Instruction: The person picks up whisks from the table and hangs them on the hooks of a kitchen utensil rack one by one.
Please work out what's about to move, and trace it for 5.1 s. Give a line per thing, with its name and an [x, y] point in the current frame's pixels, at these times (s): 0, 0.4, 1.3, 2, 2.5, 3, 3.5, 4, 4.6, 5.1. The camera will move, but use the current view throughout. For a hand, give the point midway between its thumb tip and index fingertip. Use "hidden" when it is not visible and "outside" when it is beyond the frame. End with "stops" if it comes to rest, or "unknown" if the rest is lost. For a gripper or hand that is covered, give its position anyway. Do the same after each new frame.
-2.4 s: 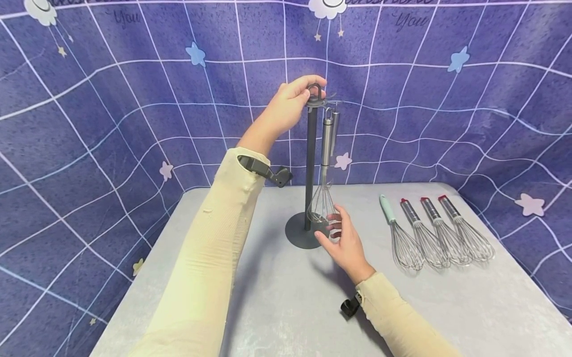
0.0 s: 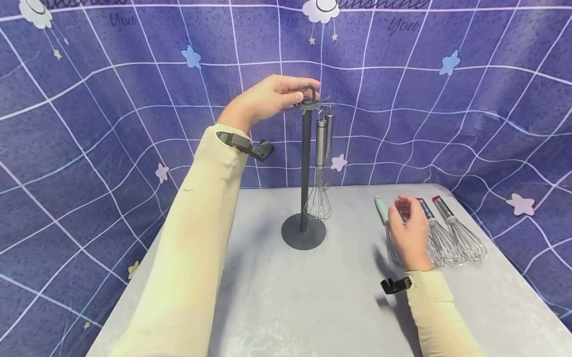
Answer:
mint green handled whisk: [387, 227] [387, 227] [387, 227] [387, 227] [391, 229] [391, 228] [396, 221] [395, 209] [397, 199] [392, 188]
right hand: [390, 203] [391, 206] [390, 208] [384, 224] [384, 233] [383, 229] [385, 221] [386, 215] [389, 207] [384, 198]

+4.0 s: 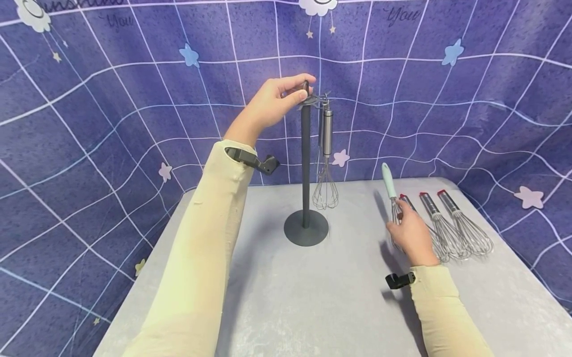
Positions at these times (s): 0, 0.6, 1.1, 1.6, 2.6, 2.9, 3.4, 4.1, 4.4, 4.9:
mint green handled whisk: [394, 205] [396, 195] [391, 184] [387, 176] [381, 162] [379, 160] [374, 157] [367, 153] [366, 152] [362, 153]
right hand: [388, 211] [391, 203] [386, 193] [380, 187] [375, 179] [373, 178] [367, 177] [363, 177] [362, 177] [358, 180]

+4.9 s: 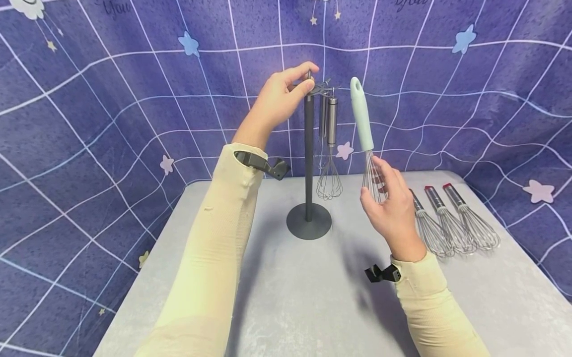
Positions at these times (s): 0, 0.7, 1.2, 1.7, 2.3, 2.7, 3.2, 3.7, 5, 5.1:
mint green handled whisk: [367, 146] [356, 148] [348, 151] [345, 152] [335, 153] [331, 153] [329, 152] [334, 146] stops
right hand: [363, 173] [355, 177] [350, 179] [344, 179] [330, 179] [325, 179] [322, 179] [323, 181] [350, 185] [353, 185]

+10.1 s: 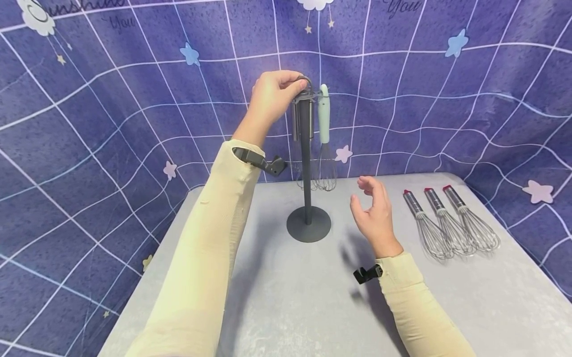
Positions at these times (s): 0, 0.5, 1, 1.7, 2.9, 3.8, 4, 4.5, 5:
steel whisk with red tip: [425, 224] [425, 224] [425, 224] [425, 224] [420, 221] [424, 212] [424, 207] [423, 194] [418, 186]
right hand: [351, 187] [351, 188] [366, 183] [403, 180] [417, 221] [416, 226] [416, 219] [417, 199] [408, 193]

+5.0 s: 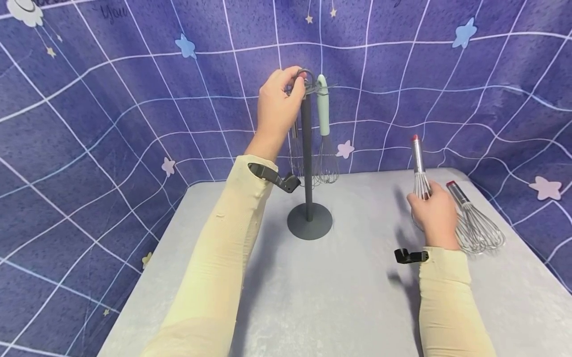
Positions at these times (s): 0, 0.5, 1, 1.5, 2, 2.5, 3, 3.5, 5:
steel whisk with red tip: [422, 182] [420, 175] [417, 170] [418, 165] [431, 167] [428, 165] [411, 164] [401, 162] [367, 159]
right hand: [412, 189] [407, 181] [402, 175] [399, 171] [400, 167] [395, 162] [385, 159] [376, 158] [350, 158]

